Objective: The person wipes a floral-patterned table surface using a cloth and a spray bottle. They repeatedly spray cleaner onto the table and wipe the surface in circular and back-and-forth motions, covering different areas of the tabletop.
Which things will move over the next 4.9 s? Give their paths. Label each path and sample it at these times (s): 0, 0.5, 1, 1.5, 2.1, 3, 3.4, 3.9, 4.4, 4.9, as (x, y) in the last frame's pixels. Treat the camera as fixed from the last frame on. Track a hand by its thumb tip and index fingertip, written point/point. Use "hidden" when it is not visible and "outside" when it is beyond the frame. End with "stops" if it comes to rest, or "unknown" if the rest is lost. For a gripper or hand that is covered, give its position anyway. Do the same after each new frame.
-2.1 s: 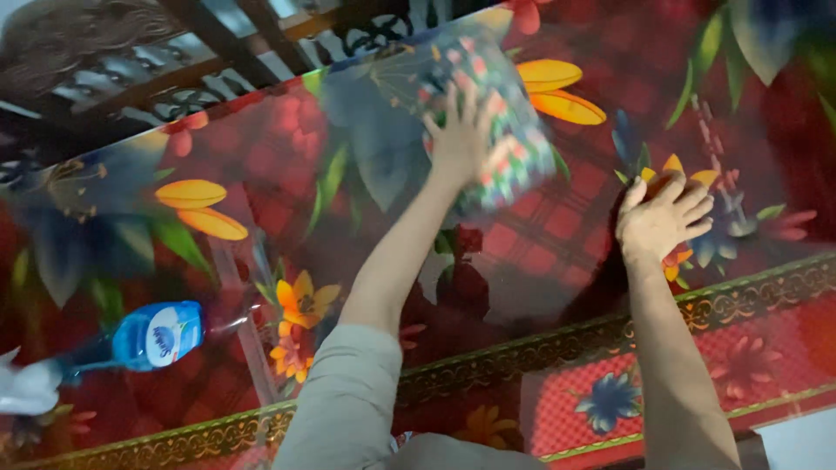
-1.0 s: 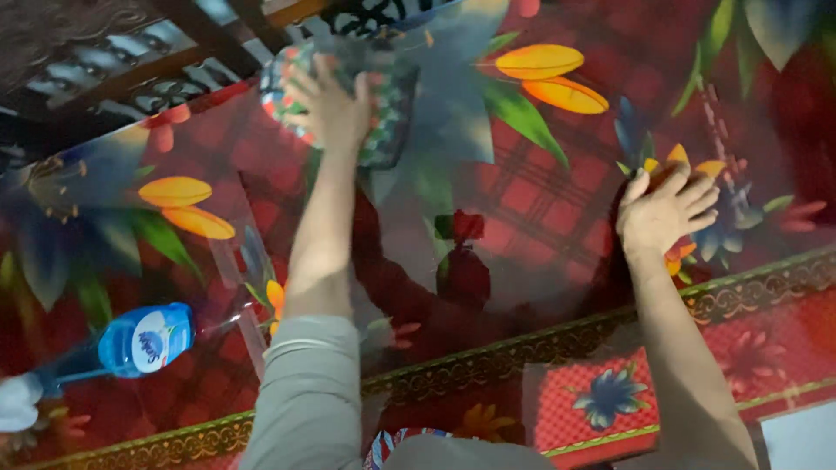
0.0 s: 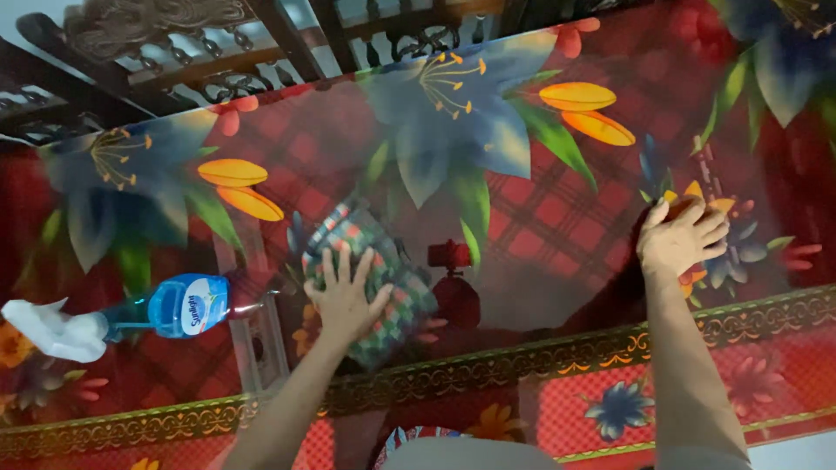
multicolored checkered cloth: (368, 285) (471, 134) (545, 220) (397, 329) (502, 148) (476, 336) (518, 270) (536, 284) (536, 339) (631, 152)
left hand: (390, 287)/(370, 250) (497, 129)/(465, 90) (566, 248)/(561, 201) (417, 333)/(401, 296) (529, 149)/(499, 109) (494, 344)/(483, 305) (539, 276)/(526, 236) (563, 285)/(539, 250) (453, 297)/(443, 269) (357, 274)/(319, 260)
right hand: (663, 203)/(700, 204) (673, 202)/(713, 199) (675, 213)/(714, 211) (679, 215)/(717, 213) (673, 215)/(712, 213) (676, 223)/(714, 220) (673, 229)/(712, 228) (686, 221)/(734, 222) (506, 353)/(514, 318) (597, 164)/(615, 134)

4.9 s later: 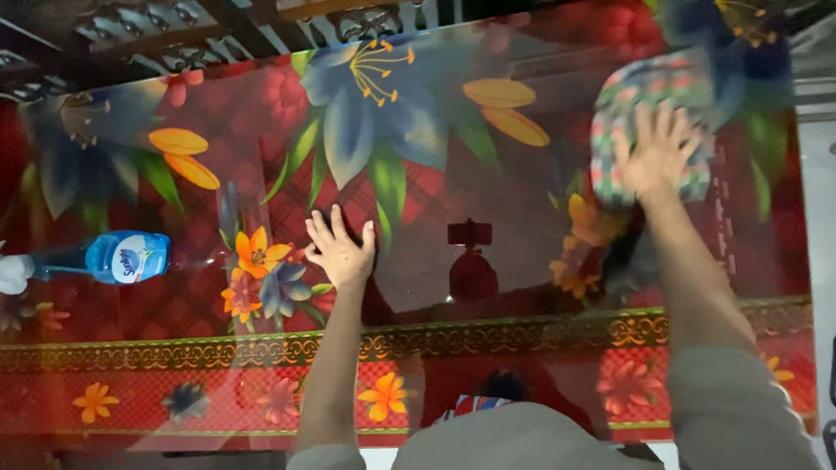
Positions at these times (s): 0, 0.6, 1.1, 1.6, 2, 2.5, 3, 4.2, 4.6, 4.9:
multicolored checkered cloth: (653, 128) (433, 158) (692, 121) (524, 68) (488, 115) (726, 74) (483, 112) (781, 59) (755, 153) (741, 236)
left hand: (371, 224)/(335, 207) (384, 217)/(351, 198) (379, 202)/(347, 184) (388, 208)/(354, 189) (379, 219)/(350, 198) (377, 216)/(344, 196) (372, 217)/(344, 198) (362, 225)/(337, 209) (362, 231)/(337, 218) (358, 233)/(333, 221)
right hand: (619, 137)/(641, 108) (408, 180)/(410, 150) (656, 123)/(683, 97) (503, 56)/(525, 30) (468, 134)/(467, 107) (688, 65)/(727, 47) (460, 142)/(459, 102) (763, 17)/outside (721, 145)/(763, 126) (698, 238)/(744, 216)

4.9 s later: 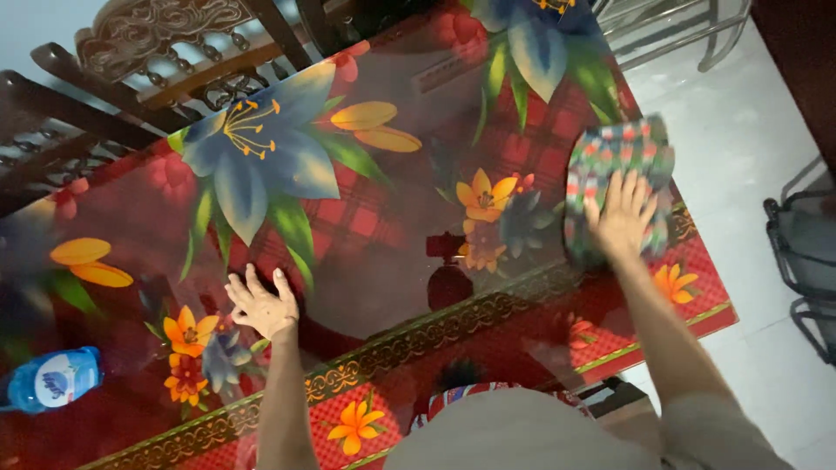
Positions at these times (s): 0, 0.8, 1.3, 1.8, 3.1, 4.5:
multicolored checkered cloth: (619, 191) (594, 96) (577, 98) (389, 212) (334, 158) (312, 126)
left hand: (279, 272)/(250, 266) (288, 265)/(255, 257) (308, 264)/(271, 259) (289, 277)/(256, 271) (292, 284)/(252, 278) (289, 285)/(253, 277)
right hand: (586, 200)/(618, 172) (556, 93)/(581, 57) (552, 84)/(582, 72) (367, 238)/(366, 206) (305, 174)/(319, 143) (279, 138)/(283, 106)

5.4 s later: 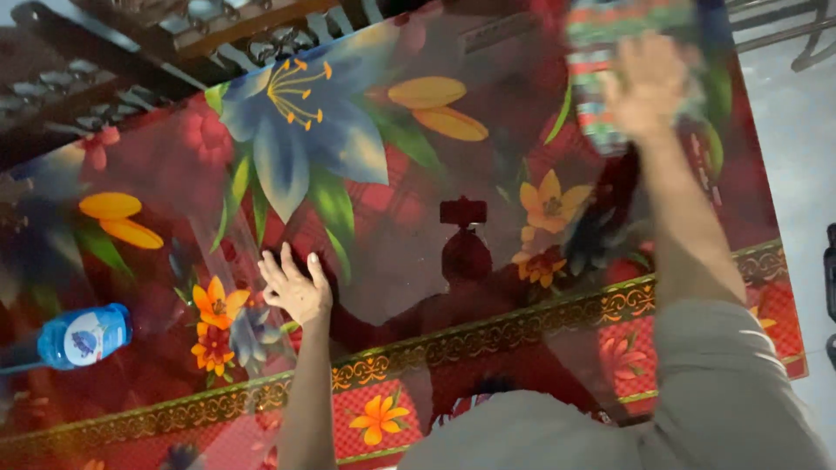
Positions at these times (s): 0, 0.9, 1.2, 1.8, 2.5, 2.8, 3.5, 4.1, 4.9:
multicolored checkered cloth: (634, 72) (418, 179) (412, 262) (627, 189) (452, 282) (616, 211) (591, 217) (599, 266) (600, 154)
left hand: (312, 256)/(285, 246) (316, 252)/(285, 247) (317, 247)/(289, 242) (321, 246)/(286, 242) (312, 253)/(281, 251) (320, 258)/(291, 253) (315, 261)/(284, 261) (313, 259)/(279, 257) (308, 287)/(275, 284)
right hand: (603, 72)/(624, 40) (389, 193)/(406, 161) (396, 285)/(393, 256) (598, 175)/(629, 162) (439, 303)/(432, 277) (581, 227)/(596, 195) (562, 227)/(580, 203) (568, 282)/(581, 252) (580, 149)/(589, 124)

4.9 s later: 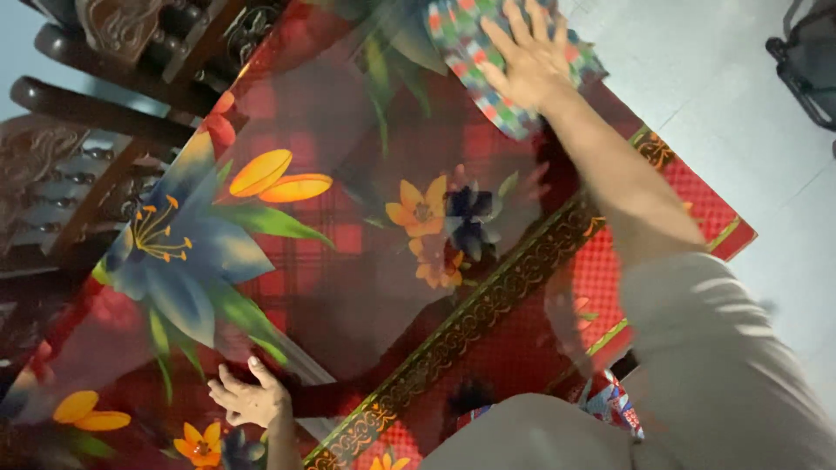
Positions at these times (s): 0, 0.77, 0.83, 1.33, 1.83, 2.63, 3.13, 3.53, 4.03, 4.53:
multicolored checkered cloth: (512, 59) (559, 130) (571, 139) (573, 225) (466, 341) (471, 330) (467, 325) (473, 325) (478, 321) (482, 313)
left hand: (251, 358)/(218, 368) (228, 370)/(202, 384) (228, 371)/(202, 385) (224, 328)/(190, 341) (513, 340)/(501, 305) (520, 332)/(509, 297) (516, 322)/(504, 291) (522, 323)/(508, 292) (522, 322)/(517, 289) (527, 313)/(521, 282)
right hand: (481, 66)/(484, 21) (536, 133)/(545, 96) (548, 137)/(559, 102) (539, 240)/(566, 215) (607, 226)/(608, 216) (651, 218)/(640, 225) (617, 263)/(599, 276) (609, 263)/(591, 269) (681, 224)/(669, 233) (674, 214)/(663, 216)

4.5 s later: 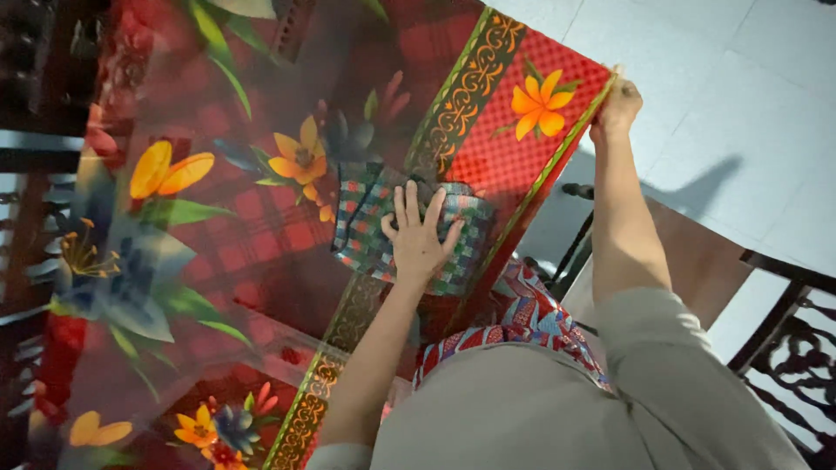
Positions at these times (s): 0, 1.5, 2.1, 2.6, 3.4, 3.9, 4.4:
multicolored checkered cloth: (411, 230) (456, 122) (421, 176) outside (416, 194) (327, 45) outside
left hand: (461, 220)/(442, 189) (495, 138)/(493, 113) (440, 204)/(442, 174) outside (426, 200)/(406, 171) (321, 61)/(301, 26) (269, 2)/outside
right hand: (623, 73)/(613, 80) (443, 113)/(440, 94) (411, 197)/(397, 173) outside (399, 202)/(389, 171) (306, 52)/(291, 19) outside

